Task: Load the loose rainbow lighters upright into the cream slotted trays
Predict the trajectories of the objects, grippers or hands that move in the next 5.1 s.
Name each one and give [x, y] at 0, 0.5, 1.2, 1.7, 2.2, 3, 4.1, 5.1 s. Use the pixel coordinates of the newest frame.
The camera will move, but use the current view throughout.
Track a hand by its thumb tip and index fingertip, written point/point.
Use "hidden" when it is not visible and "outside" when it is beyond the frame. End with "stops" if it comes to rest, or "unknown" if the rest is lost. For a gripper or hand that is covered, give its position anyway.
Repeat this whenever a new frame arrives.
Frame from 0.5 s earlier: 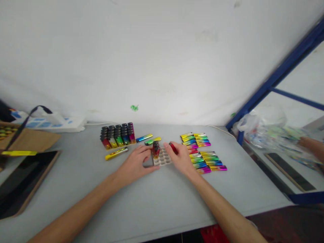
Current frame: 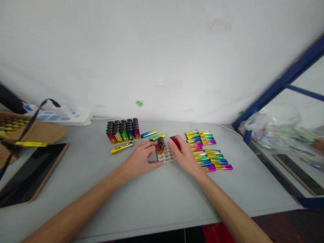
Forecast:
cream slotted tray: [166, 154] [165, 157] [170, 160] [174, 162] [172, 157] [172, 159] [170, 152] [167, 152]
red and gold lighter: [176, 143] [164, 150] [161, 154] stops
red and gold lighter: [197, 148] [197, 148] [197, 148] [197, 148] [198, 145] [200, 137] [181, 137] [174, 147]
left hand: [163, 163]/[150, 160] [163, 163]/[150, 160] [161, 173]/[150, 164] [162, 174]/[151, 165] [161, 168]/[149, 162] [161, 169]/[149, 162] [161, 161]/[149, 157] [161, 162]/[149, 156]
right hand: [168, 141]/[172, 149] [164, 149]/[170, 157] [194, 130]/[194, 138] [214, 133]/[214, 135] unknown

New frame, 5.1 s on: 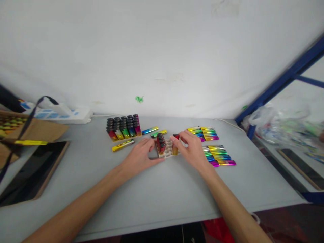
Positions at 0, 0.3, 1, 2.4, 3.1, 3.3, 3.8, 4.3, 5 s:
cream slotted tray: [169, 149] [167, 153] [171, 143] [173, 151] [171, 152] [171, 152] [172, 155] [172, 161] [172, 159]
red and gold lighter: [176, 144] [169, 147] [164, 152] [158, 158] stops
silver and gold lighter: [207, 128] [207, 128] [207, 128] [198, 118] [182, 135] [182, 137] [177, 139] [171, 144] [167, 144]
left hand: [163, 159]/[150, 153] [162, 159]/[151, 153] [162, 156]/[150, 153] [162, 162]/[151, 156] [162, 161]/[151, 157] [162, 161]/[150, 156] [160, 162]/[150, 157] [159, 163]/[155, 157] [162, 165]/[157, 155]
right hand: [171, 137]/[177, 145] [166, 146]/[171, 153] [162, 155]/[169, 154] [197, 116]/[198, 114] [176, 132]/[181, 145] [176, 135]/[182, 149] [173, 136]/[171, 144] [166, 146]/[170, 151] [191, 126]/[197, 122]

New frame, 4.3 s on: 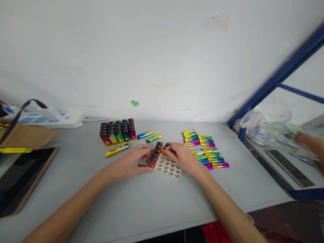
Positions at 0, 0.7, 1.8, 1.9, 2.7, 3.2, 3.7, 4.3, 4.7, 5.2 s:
cream slotted tray: [168, 165] [168, 163] [168, 162] [168, 162] [168, 162] [169, 166] [169, 165] [172, 186] [173, 185] [170, 177]
silver and gold lighter: [188, 132] [188, 131] [178, 138] [178, 137] [180, 135] [168, 153] [162, 152] stops
silver and gold lighter: [120, 148] [120, 148] [120, 148] [120, 148] [120, 148] [120, 148] [120, 148] [120, 148] [128, 149] [177, 129]
left hand: [155, 168]/[151, 162] [158, 170]/[153, 160] [156, 168]/[151, 163] [156, 168]/[152, 162] [157, 170]/[152, 163] [158, 170]/[155, 160] [158, 170]/[156, 160] [158, 197]/[152, 179] [158, 197]/[153, 178] [156, 186]/[152, 173]
right hand: [162, 151]/[166, 155] [187, 129]/[192, 125] [174, 135]/[173, 132] [174, 135]/[172, 135] [174, 134]/[175, 142] [166, 148]/[174, 156] [159, 154]/[169, 159] [132, 152]/[129, 149] [135, 151]/[136, 149] [185, 128]/[184, 126]

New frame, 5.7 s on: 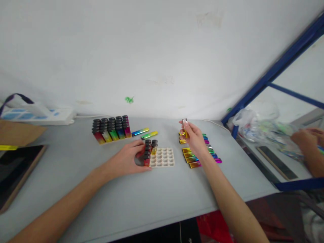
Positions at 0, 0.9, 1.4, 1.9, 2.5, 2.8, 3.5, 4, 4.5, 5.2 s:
silver and gold lighter: [186, 128] [174, 144] [163, 149] [157, 153] [154, 154] stops
silver and gold lighter: [207, 146] [207, 146] [207, 146] [207, 146] [207, 146] [207, 146] [209, 146] [213, 143] [200, 139] [174, 131]
right hand: [185, 123]/[182, 123] [170, 135]/[172, 149] [158, 146]/[164, 148] [152, 154]/[162, 154] [151, 159]/[157, 157] [200, 133]/[200, 137] [204, 142]/[215, 145] [212, 140]/[220, 141] unknown

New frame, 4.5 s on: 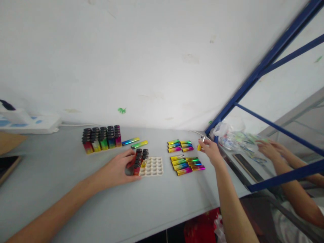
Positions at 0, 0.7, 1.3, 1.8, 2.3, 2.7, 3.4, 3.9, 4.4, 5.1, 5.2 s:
cream slotted tray: [151, 167] [150, 165] [151, 166] [147, 170] [144, 170] [150, 163] stops
silver and gold lighter: [187, 148] [163, 140] [160, 147] [147, 161] stops
silver and gold lighter: [178, 158] [178, 158] [178, 158] [178, 158] [178, 158] [177, 158] [175, 147] [159, 137] [164, 142] [161, 143] [159, 144]

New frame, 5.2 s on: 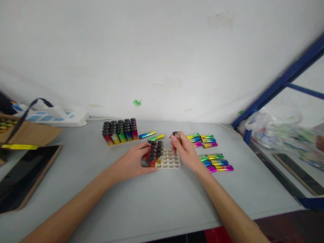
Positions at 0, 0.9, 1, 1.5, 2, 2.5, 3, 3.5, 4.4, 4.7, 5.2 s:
cream slotted tray: [168, 159] [165, 159] [164, 159] [170, 168] stops
silver and gold lighter: [176, 139] [158, 157] [158, 159] [161, 170] stops
green and gold lighter: [208, 136] [208, 136] [208, 136] [208, 136] [208, 135] [217, 127] [190, 134] [185, 143] [172, 151] [170, 154] [170, 155]
left hand: [156, 169]/[153, 158] [156, 166]/[154, 156] [156, 166]/[153, 157] [155, 175]/[155, 163] [156, 173]/[156, 160] [156, 176]/[155, 162] [157, 176]/[155, 164] [156, 175]/[155, 163] stops

